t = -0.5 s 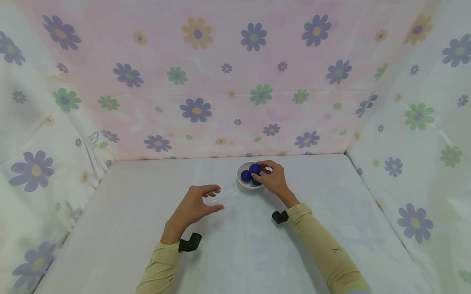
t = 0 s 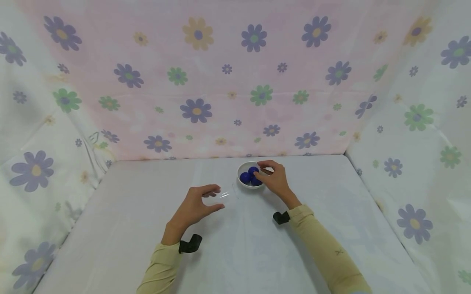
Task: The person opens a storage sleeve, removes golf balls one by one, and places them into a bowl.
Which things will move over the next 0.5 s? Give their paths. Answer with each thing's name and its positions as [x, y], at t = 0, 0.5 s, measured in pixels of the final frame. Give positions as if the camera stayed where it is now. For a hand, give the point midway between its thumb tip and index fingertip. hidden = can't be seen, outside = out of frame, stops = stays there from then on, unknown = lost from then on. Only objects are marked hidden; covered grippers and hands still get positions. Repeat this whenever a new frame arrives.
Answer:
clear plastic tube sleeve: [219, 194] [211, 179]
left hand: [218, 197] [210, 178]

